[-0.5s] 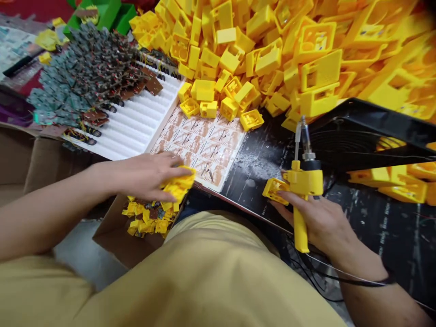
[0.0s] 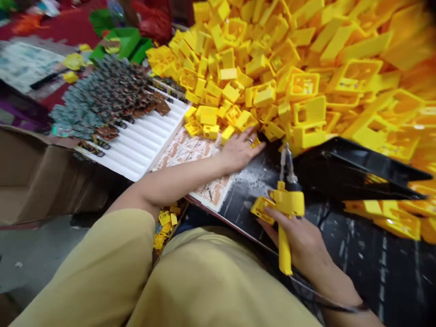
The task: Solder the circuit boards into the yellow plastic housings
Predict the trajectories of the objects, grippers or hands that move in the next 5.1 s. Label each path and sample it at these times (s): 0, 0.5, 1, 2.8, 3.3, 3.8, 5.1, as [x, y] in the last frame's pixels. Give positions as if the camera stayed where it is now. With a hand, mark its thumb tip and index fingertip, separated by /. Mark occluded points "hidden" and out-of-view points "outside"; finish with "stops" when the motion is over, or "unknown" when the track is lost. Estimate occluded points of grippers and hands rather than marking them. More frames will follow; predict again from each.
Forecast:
yellow soldering gun: [287, 203] [272, 192] [258, 183] hidden hidden [294, 241] [301, 240]
yellow plastic housing: [254, 140] [242, 198] [241, 192] [243, 200] stops
small wired circuit board: hidden hidden [134, 78] [219, 186] [225, 192] hidden hidden
left hand: [253, 153]/[262, 145] [181, 120]/[190, 114] [135, 67]/[135, 78] [229, 187]/[225, 190] [233, 190]/[230, 192] [231, 196]/[227, 198] [231, 197]/[226, 198]

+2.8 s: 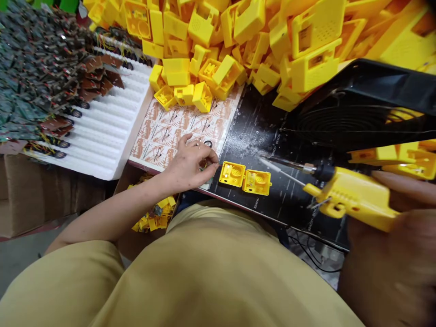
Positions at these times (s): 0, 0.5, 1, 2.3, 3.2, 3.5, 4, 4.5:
yellow soldering gun: hidden hidden [291, 213] [300, 209] [299, 204] [286, 203] [283, 201] [275, 205]
small wired circuit board: [204, 163] [211, 169] hidden hidden [212, 184] stops
left hand: [215, 164]/[212, 167] [219, 166]/[217, 169] [218, 173]/[216, 175] [219, 174]/[215, 175] [221, 166]/[219, 168] stops

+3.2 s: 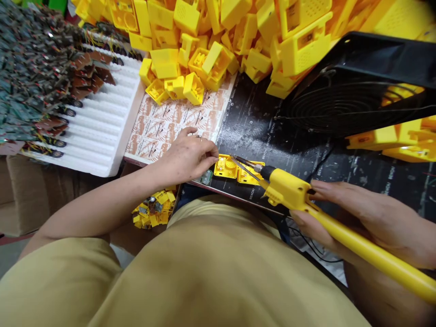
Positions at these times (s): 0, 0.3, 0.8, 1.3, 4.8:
yellow soldering gun: [289, 191] [277, 191] [275, 190] [266, 193] hidden
left hand: [214, 158]/[213, 161] [214, 157]/[215, 160] [211, 156]/[213, 160] [213, 158]/[212, 162] [227, 159]/[220, 163]
right hand: [293, 205]/[299, 182] [288, 211]/[293, 211] [284, 208]/[290, 216] [278, 211]/[290, 213] unknown

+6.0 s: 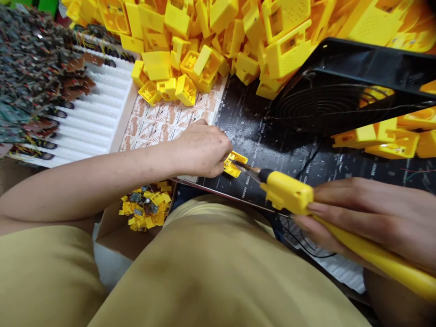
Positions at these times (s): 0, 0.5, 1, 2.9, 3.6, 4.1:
yellow soldering gun: [289, 193] [284, 195] [289, 192] [325, 168] [258, 141] [253, 148]
yellow plastic housing: [234, 163] [234, 163] [234, 163] [234, 163] [226, 169] [227, 170]
left hand: [219, 159]/[213, 161] [217, 159]/[214, 161] [218, 159]/[216, 161] [206, 146]/[207, 133] [184, 160]/[192, 164] [199, 161]/[203, 162]
right hand: [293, 211]/[306, 214] [299, 213]/[301, 216] [305, 214]/[310, 220] [287, 203]/[291, 179] [233, 174]/[234, 165] [227, 183]/[228, 168]

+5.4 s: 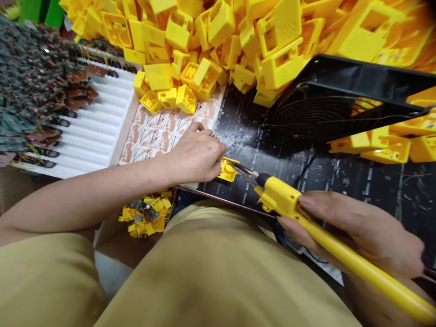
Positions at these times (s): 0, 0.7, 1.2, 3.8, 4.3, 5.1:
yellow soldering gun: [281, 197] [283, 194] [267, 192] hidden hidden [229, 145]
left hand: [216, 161]/[210, 165] [216, 159]/[209, 164] [216, 159]/[209, 163] [210, 115]/[230, 84] [233, 99]/[245, 85] [205, 156]/[206, 154]
right hand: [283, 214]/[288, 199] [288, 211]/[293, 216] [272, 213]/[284, 215] unknown

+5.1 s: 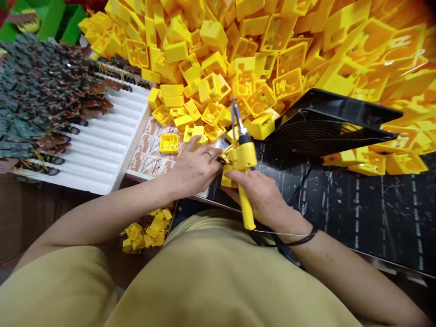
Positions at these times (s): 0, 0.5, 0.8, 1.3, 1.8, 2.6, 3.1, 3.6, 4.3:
yellow soldering gun: [242, 157] [293, 167] [288, 169] [271, 166] [277, 163] [252, 164] [280, 169] [272, 158] [267, 166]
yellow plastic housing: [223, 157] [223, 176] [223, 179] [226, 178] [230, 185] stops
yellow plastic housing: [229, 178] [262, 186] [263, 186] [252, 189] [255, 186] [249, 189] [259, 189] [251, 188] hidden
yellow plastic housing: hidden hidden hidden hidden hidden [210, 176] [222, 179] stops
small wired circuit board: hidden hidden hidden hidden hidden hidden hidden [135, 99] [220, 183]
left hand: [217, 167]/[215, 165] [211, 178]/[220, 174] [215, 183]/[224, 165] [219, 184]/[227, 167] [197, 142]/[198, 127] [209, 189]/[215, 167] [125, 79]/[122, 87] [130, 98]/[133, 88] [219, 184]/[224, 181]
right hand: [229, 186]/[227, 177] [260, 193]/[262, 183] [257, 197]/[260, 185] [242, 198]/[252, 181] [252, 196]/[252, 179] [239, 192]/[231, 179] [256, 192]/[258, 171] [254, 183]/[243, 168] [233, 194]/[231, 193]

